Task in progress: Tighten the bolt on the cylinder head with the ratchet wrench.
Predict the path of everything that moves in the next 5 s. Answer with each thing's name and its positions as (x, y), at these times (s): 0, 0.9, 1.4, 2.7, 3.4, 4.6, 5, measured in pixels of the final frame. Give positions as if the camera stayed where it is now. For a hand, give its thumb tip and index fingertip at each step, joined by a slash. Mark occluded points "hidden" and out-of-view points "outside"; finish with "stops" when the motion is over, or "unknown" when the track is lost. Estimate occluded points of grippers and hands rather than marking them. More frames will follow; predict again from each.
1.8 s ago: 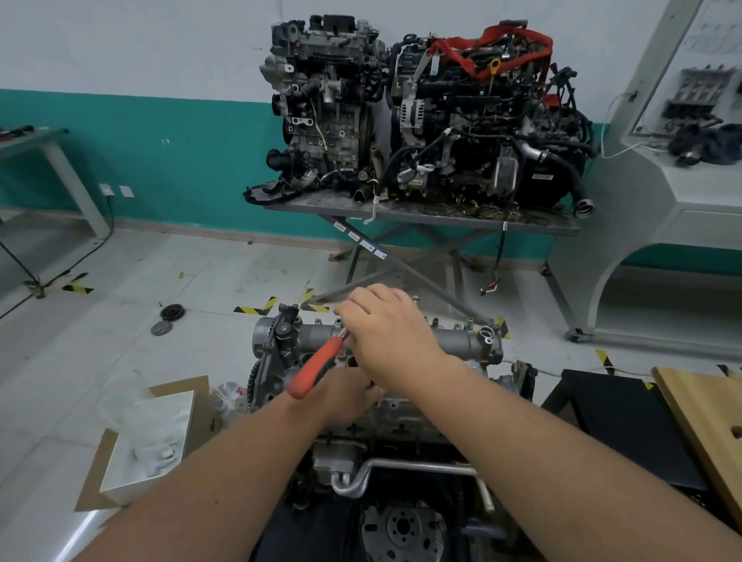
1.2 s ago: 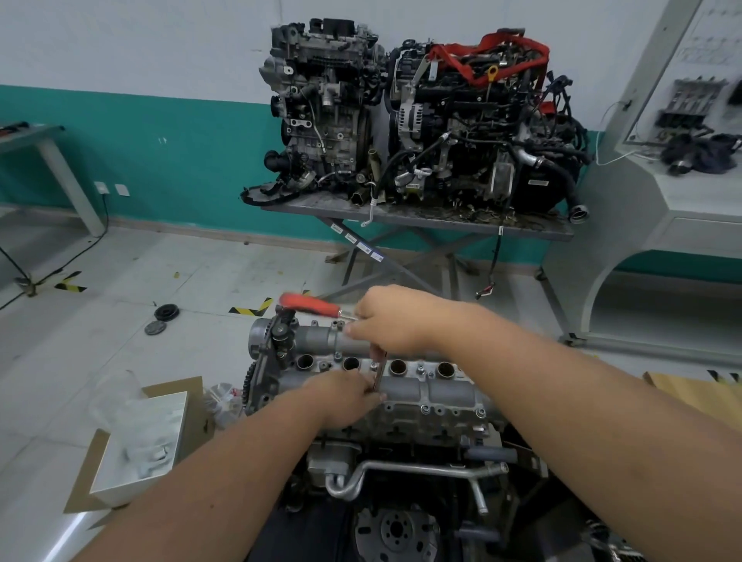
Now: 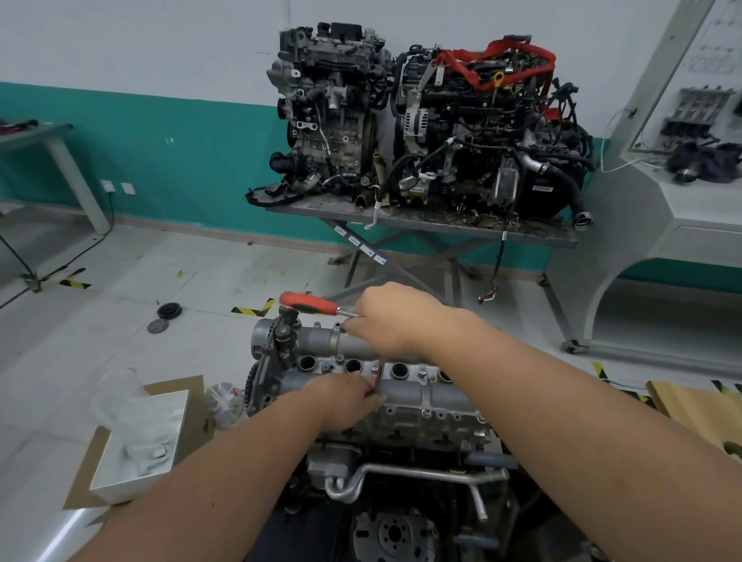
red-handled ratchet wrench with extension: (341, 311) (394, 300) (407, 354) (412, 325) (323, 330) (336, 331) (349, 294)
left hand: (383, 394)/(374, 393) (384, 397)/(377, 402) (382, 397)/(371, 401) (377, 397)/(362, 403) (381, 391)/(374, 383) (379, 391)/(373, 381) (381, 394)/(373, 390)
right hand: (350, 317)/(372, 333) (365, 301)/(371, 307) (374, 309)/(363, 292) (370, 299)/(362, 306) (327, 330)/(339, 314) (342, 327)/(340, 295) (355, 292)/(360, 320)

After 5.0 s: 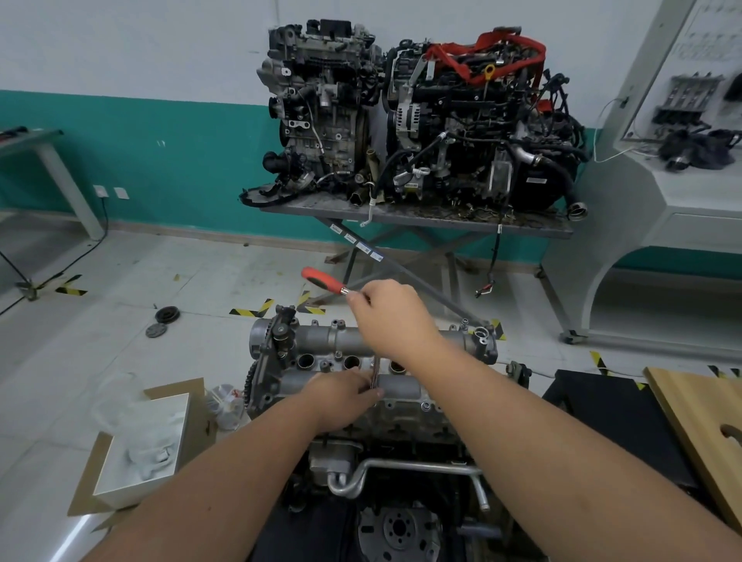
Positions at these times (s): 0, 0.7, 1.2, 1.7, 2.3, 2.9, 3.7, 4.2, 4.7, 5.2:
red-handled ratchet wrench with extension: (344, 291) (356, 337) (347, 312) (371, 296) (355, 344) (342, 306) (347, 341) (315, 310) (331, 292) (364, 341)
left hand: (380, 389)/(372, 386) (380, 387)/(374, 382) (382, 387)/(372, 392) (379, 392)/(368, 399) (370, 388)/(374, 379) (379, 389)/(372, 399) (379, 381)/(383, 366) (378, 388)/(369, 396) (379, 388)/(366, 399) (380, 384)/(381, 356)
right hand: (350, 288)/(356, 316) (356, 318)/(347, 308) (359, 309)/(353, 281) (351, 302)/(346, 313) (331, 315)/(329, 310) (343, 306)/(365, 320) (351, 328)/(335, 314) (314, 301)/(335, 315) (326, 299)/(321, 311) (343, 305)/(342, 297)

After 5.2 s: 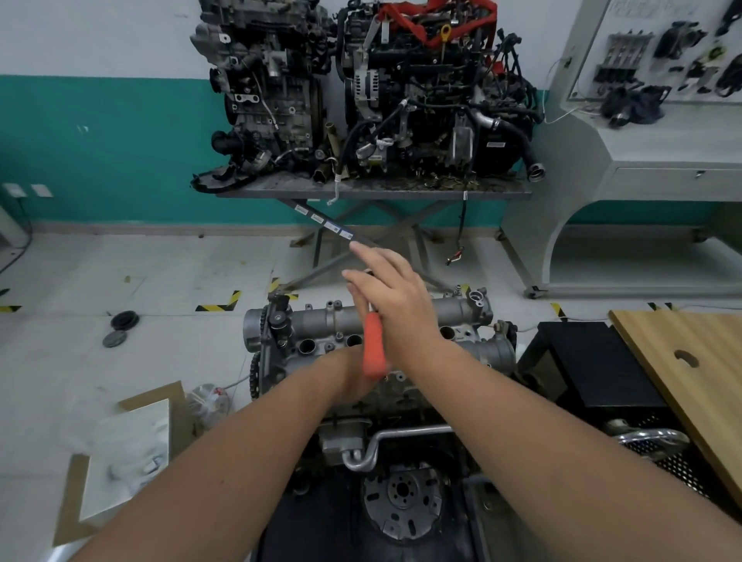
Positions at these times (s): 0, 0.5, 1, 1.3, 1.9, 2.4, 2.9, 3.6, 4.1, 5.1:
red-handled ratchet wrench with extension: (372, 317) (348, 281) (386, 265) (384, 247) (328, 245) (322, 253) (320, 258) (320, 267) (307, 263) (290, 274)
left hand: (390, 358)/(385, 331) (393, 365)/(378, 376) (395, 362)/(386, 369) (391, 353)/(372, 369) (342, 353)/(333, 373) (342, 359)/(329, 378) (339, 365)/(326, 382) (342, 371)/(324, 386) (339, 361)/(321, 384) (336, 364)/(314, 381)
right hand: (353, 283)/(349, 275) (359, 280)/(379, 286) (374, 276)/(373, 285) (370, 257)/(370, 266) (313, 259)/(316, 261) (309, 267)/(313, 269) (306, 271)/(305, 275) (308, 282)/(311, 288) (297, 276)/(296, 286) (306, 279)/(283, 291)

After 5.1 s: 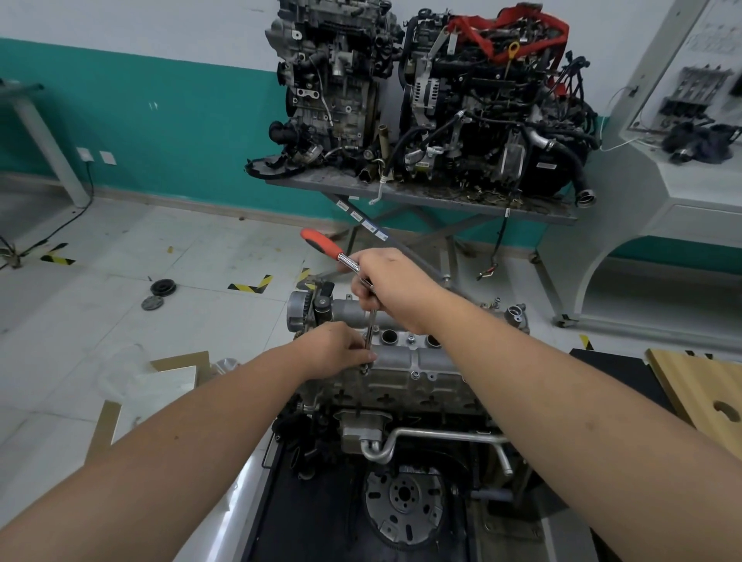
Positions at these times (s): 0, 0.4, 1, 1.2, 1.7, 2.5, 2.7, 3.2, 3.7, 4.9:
red-handled ratchet wrench with extension: (347, 262) (375, 256) (337, 299) (322, 289) (410, 278) (324, 268) (343, 262) (344, 309) (319, 280) (317, 298)
left hand: (374, 353)/(352, 366) (371, 354)/(346, 366) (370, 354)/(364, 365) (367, 353)/(360, 358) (364, 362)/(368, 364) (371, 349)/(359, 368) (373, 349)/(361, 368) (369, 350)/(364, 352) (379, 343)/(367, 356) (362, 352)/(353, 350)
right hand: (364, 267)/(340, 276) (363, 277)/(364, 272) (356, 284)/(349, 273) (329, 285)/(340, 269) (358, 267)/(363, 272) (338, 273)/(342, 290) (332, 275)/(324, 284) (356, 293)/(334, 275) (328, 276)/(333, 267) (314, 288)/(335, 275)

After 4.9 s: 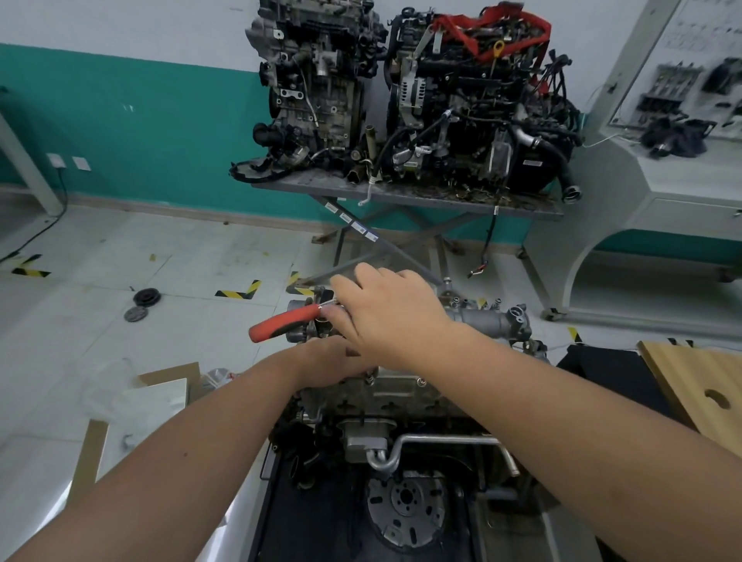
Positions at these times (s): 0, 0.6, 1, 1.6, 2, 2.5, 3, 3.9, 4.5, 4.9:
red-handled ratchet wrench with extension: (320, 309) (414, 288) (364, 326) (345, 276) (424, 294) (355, 318) (347, 279) (350, 319) (349, 273) (413, 306)
left hand: (367, 361)/(357, 359) (383, 360)/(366, 379) (380, 363)/(375, 369) (382, 341)/(344, 366) (381, 350)/(360, 374) (380, 351)/(370, 361) (383, 358)/(353, 376) (382, 354)/(381, 366) (383, 361)/(364, 378) (384, 358)/(373, 373)
right hand: (322, 301)/(340, 285) (366, 267)/(363, 274) (363, 294)/(356, 286) (353, 277)/(362, 305) (380, 264)/(378, 253) (369, 303)/(339, 281) (354, 285)/(362, 310) (362, 310)/(351, 280) (359, 282)/(358, 299) (381, 266)/(360, 260)

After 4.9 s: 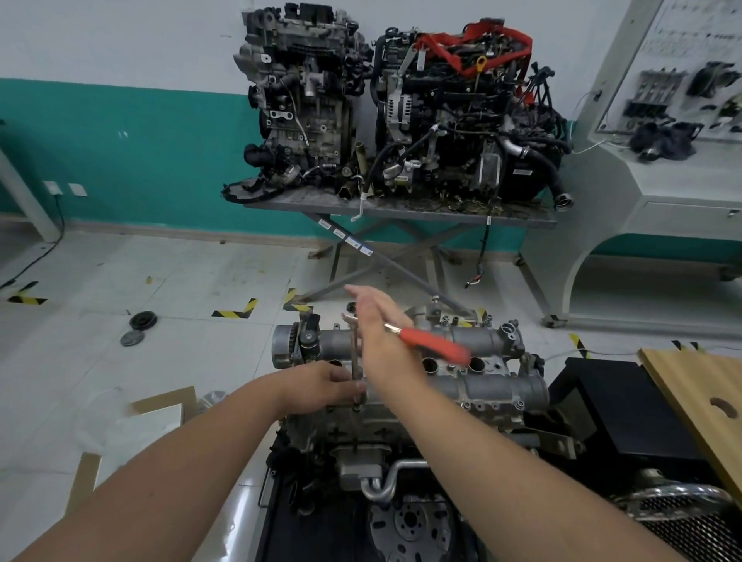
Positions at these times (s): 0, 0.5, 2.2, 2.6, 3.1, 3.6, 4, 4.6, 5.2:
red-handled ratchet wrench with extension: (397, 331) (309, 348) (318, 347) (340, 298) (362, 357) (315, 348) (319, 307) (377, 354) (311, 333)
left hand: (370, 385)/(361, 401) (349, 388)/(345, 363) (368, 384)/(354, 381) (371, 389)/(353, 409) (367, 389)/(348, 405) (346, 382)/(345, 362) (374, 390)/(350, 409) (370, 388)/(364, 403) (369, 391)/(362, 399)
right hand: (359, 294)/(337, 289) (316, 343)/(311, 300) (317, 345)/(323, 322) (324, 311)/(323, 325) (333, 319)/(327, 305) (317, 349)/(315, 309) (324, 309)/(326, 334) (342, 313)/(336, 293) (318, 326)/(336, 315)

